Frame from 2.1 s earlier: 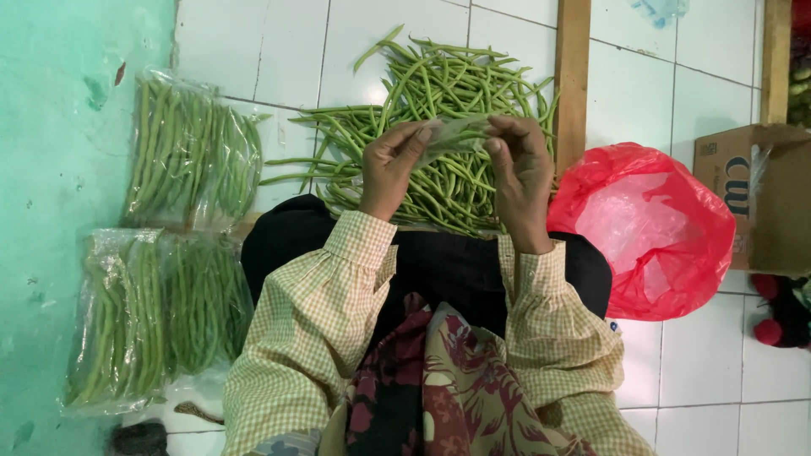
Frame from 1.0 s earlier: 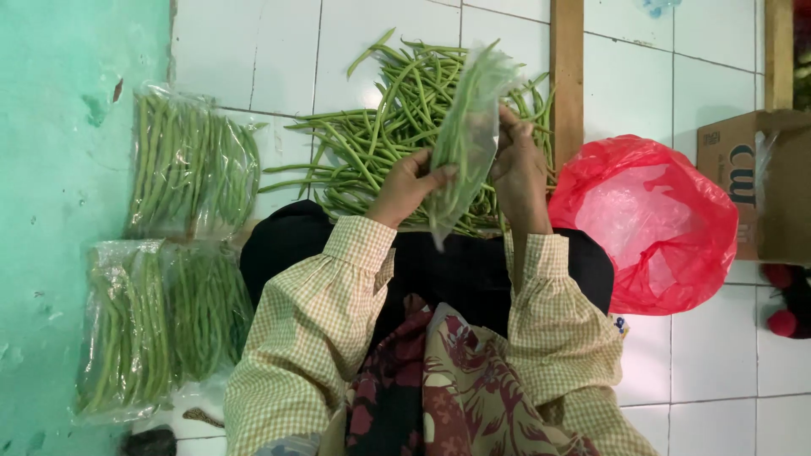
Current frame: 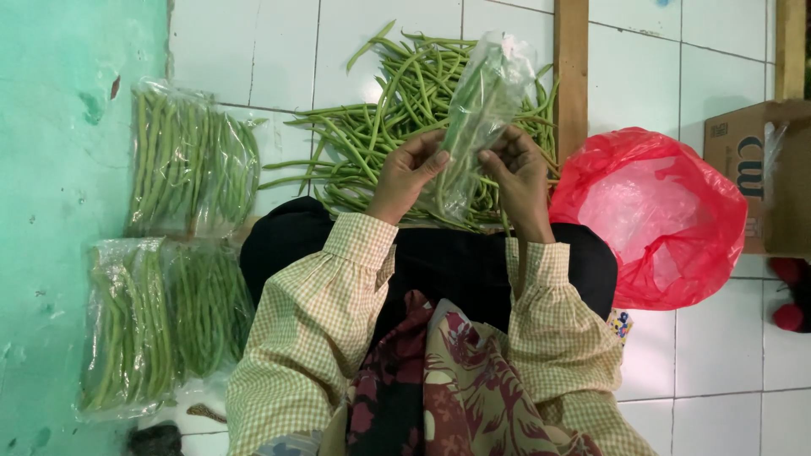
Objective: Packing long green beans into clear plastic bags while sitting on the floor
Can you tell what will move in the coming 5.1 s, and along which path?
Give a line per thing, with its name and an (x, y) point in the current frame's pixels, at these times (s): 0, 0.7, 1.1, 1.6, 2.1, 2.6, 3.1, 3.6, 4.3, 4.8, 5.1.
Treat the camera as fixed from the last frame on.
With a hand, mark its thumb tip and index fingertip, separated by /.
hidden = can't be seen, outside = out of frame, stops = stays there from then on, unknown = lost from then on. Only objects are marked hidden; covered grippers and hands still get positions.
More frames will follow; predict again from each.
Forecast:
clear plastic bag of green beans: (479, 124) (465, 147) (430, 120) (382, 109) (422, 115) (454, 138) (467, 151) (465, 149) (462, 155) (456, 156) (451, 160)
small bunch of green beans: hidden hidden hidden hidden (537, 151) (573, 117) (558, 130) (541, 142) (498, 141) (476, 140) hidden
left hand: (452, 156)/(454, 135) (444, 155)/(445, 139) (447, 159)/(439, 145) (415, 136)/(400, 117) (434, 148)/(421, 131) (441, 166)/(435, 131) (444, 175)/(443, 141) (445, 176)/(443, 139) (448, 180)/(448, 148) (452, 178)/(454, 148) (453, 177)/(456, 148)
right hand: (479, 151)/(489, 138) (471, 155)/(469, 154) (497, 137)/(493, 124) (478, 182)/(477, 179) (549, 172)/(553, 159) (594, 92)/(592, 103) (566, 92)/(563, 126) (571, 135)/(549, 127) (512, 158)/(507, 156) (488, 154)/(487, 144) (483, 149)/(480, 143)

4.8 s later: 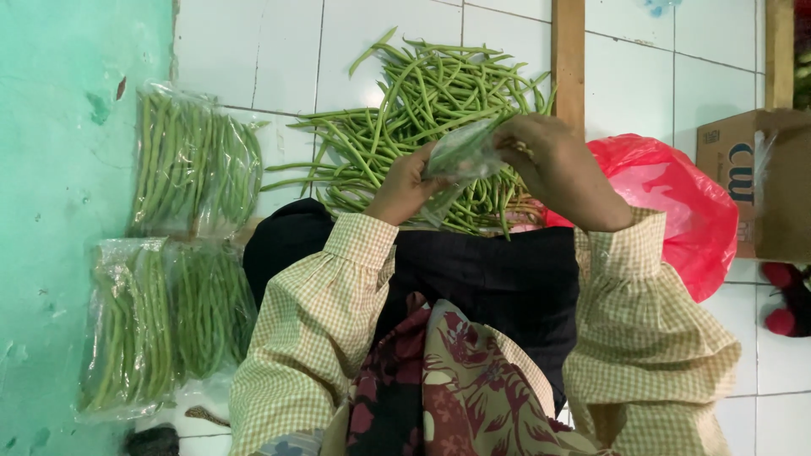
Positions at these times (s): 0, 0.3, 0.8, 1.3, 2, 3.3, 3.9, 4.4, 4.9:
clear plastic bag of green beans: (461, 157) (455, 162) (467, 203) (452, 206) (439, 170) (470, 223) (473, 231) (477, 242) (492, 238)
left hand: (456, 179)/(459, 149) (458, 178)/(460, 150) (484, 236)/(480, 212) (486, 212)/(493, 188) (483, 291)/(477, 250) (483, 283)/(479, 273) (492, 269)/(487, 258) (493, 273)/(489, 257) (500, 292)/(493, 268)
right hand: (493, 156)/(492, 145) (488, 151)/(485, 144) (577, 190)/(593, 164) (485, 272)/(463, 257) (504, 325)/(507, 299) (499, 267)/(500, 261) (497, 258)/(501, 248) (507, 254)/(510, 246) (501, 257)/(504, 241)

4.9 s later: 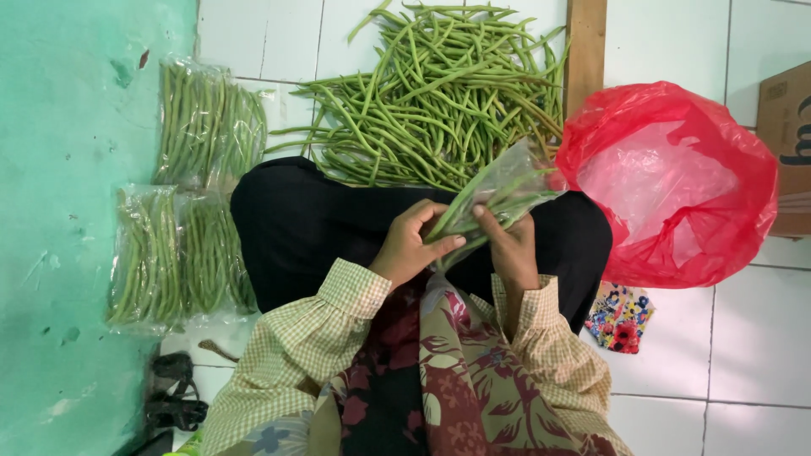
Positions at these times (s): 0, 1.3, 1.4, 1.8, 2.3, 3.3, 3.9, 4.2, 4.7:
clear plastic bag of green beans: (494, 205) (331, 193) (311, 198) (293, 148) (227, 145) stops
left hand: (463, 240)/(457, 216) (238, 294)/(224, 269) (214, 296)/(204, 274) (195, 235)/(176, 215) (185, 202)/(146, 188) (262, 157)/(243, 128) (414, 221)/(422, 213) (467, 209)/(473, 198) (615, 263)/(615, 245)
right hand: (477, 211)/(484, 196) (286, 198)/(293, 179) (259, 201)/(261, 181) (199, 156)/(210, 161) (177, 181)/(169, 170) (392, 231)/(392, 220) (411, 256)/(419, 250) (443, 243)/(451, 234) (639, 210)/(666, 199)

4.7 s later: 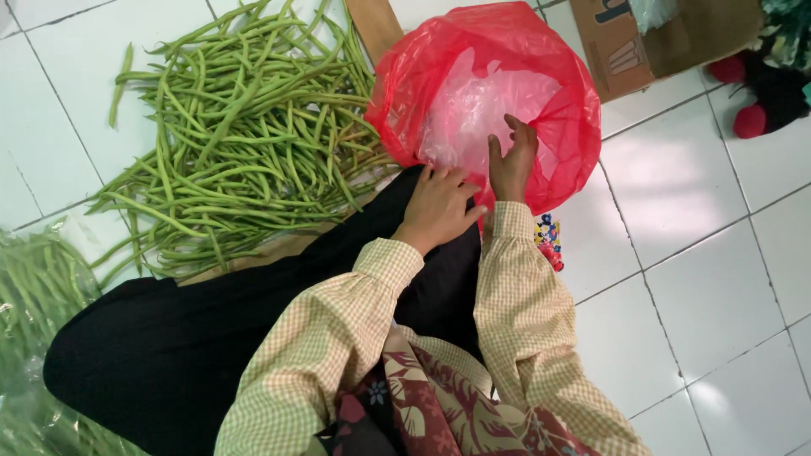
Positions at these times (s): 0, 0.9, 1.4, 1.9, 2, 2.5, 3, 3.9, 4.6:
clear plastic bag: hidden hidden (302, 224) (208, 234) (203, 239) (195, 239) (77, 214) (108, 195) (156, 209)
long green bean: hidden hidden hidden hidden hidden hidden hidden (264, 133) (210, 150)
left hand: (484, 209)/(478, 189) (413, 181)/(429, 155) (291, 243)/(274, 212) (199, 222)/(200, 219) (201, 226)/(199, 222) (164, 228)/(173, 227) (33, 231)/(46, 213) (87, 216)/(91, 208) (138, 221)/(136, 215)
right hand: (490, 138)/(506, 116) (422, 192)/(421, 187) (345, 195)/(343, 186) (211, 226)/(185, 215) (201, 231)/(174, 219) (213, 231)/(210, 221) (214, 131)/(195, 104) (285, 165)/(290, 152) (175, 189)/(167, 179)

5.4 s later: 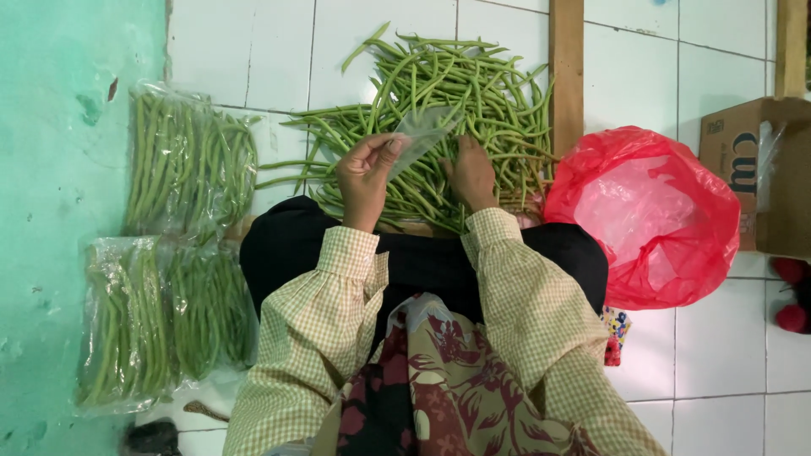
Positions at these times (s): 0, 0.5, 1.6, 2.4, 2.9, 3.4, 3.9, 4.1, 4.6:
clear plastic bag: (422, 136) (423, 135) (410, 130) (407, 129) (416, 135) (426, 139) (437, 147) (441, 156) (436, 147)
pair of long green beans: hidden hidden hidden hidden (508, 161) (557, 149) (582, 133) stops
left hand: (396, 142)/(400, 136) (399, 143)/(401, 136) (387, 139)/(387, 132) (385, 137)/(385, 129) (392, 140)/(393, 134) (402, 146)/(404, 140) (414, 154)/(415, 148) (424, 158)/(427, 152) (416, 152)/(418, 146)
right hand: (444, 158)/(460, 139) (520, 138)/(517, 128) (481, 112)/(483, 101) (480, 157)/(477, 152) (499, 160)/(509, 155) (586, 140)/(589, 128) (625, 126)/(629, 112) (602, 118)/(609, 105) (607, 123)/(612, 102)

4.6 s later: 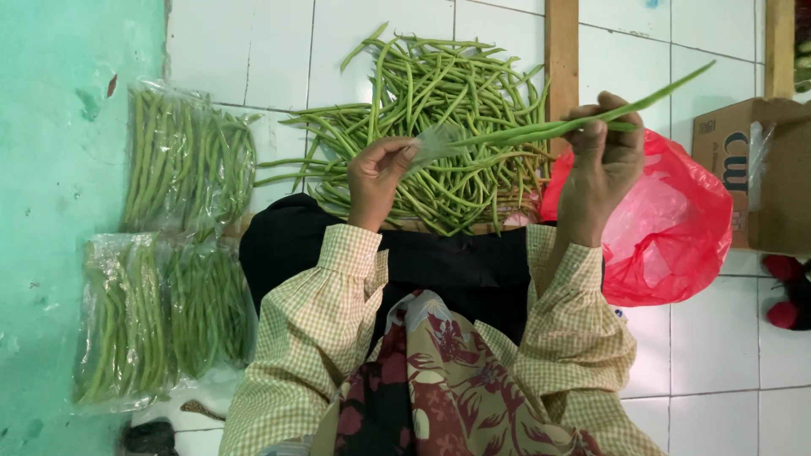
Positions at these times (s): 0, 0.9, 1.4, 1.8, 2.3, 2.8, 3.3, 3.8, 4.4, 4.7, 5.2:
clear plastic bag: (433, 144) (433, 140) (439, 145) (430, 136) (425, 137) (426, 139) (438, 157) (395, 125) (397, 128) (409, 133) (436, 153)
pair of long green beans: (577, 124) (581, 126) (509, 129) hidden hidden hidden hidden hidden hidden hidden hidden
long green bean: hidden hidden hidden hidden hidden (492, 143) (449, 158) hidden hidden hidden hidden
long green bean: hidden hidden hidden hidden hidden hidden hidden hidden (488, 149) (510, 150) (489, 166)
left hand: (414, 149)/(415, 144) (407, 145)/(407, 141) (413, 150)/(416, 144) (400, 145)/(402, 139) (397, 143)/(397, 136) (402, 145)/(403, 138) (420, 154)/(423, 148) (371, 135)/(369, 128) (374, 135)/(373, 127) (389, 139)/(387, 131) (414, 153)/(414, 146)
right hand: (601, 120)/(606, 100) (597, 127)/(592, 112) (524, 125)/(517, 113) (474, 141)/(479, 132) (475, 171)/(483, 157) (524, 163)/(522, 153) (462, 152)/(454, 152) (443, 195)/(457, 181) (538, 174)/(536, 165) (573, 173)/(570, 165) (546, 170)/(543, 166)

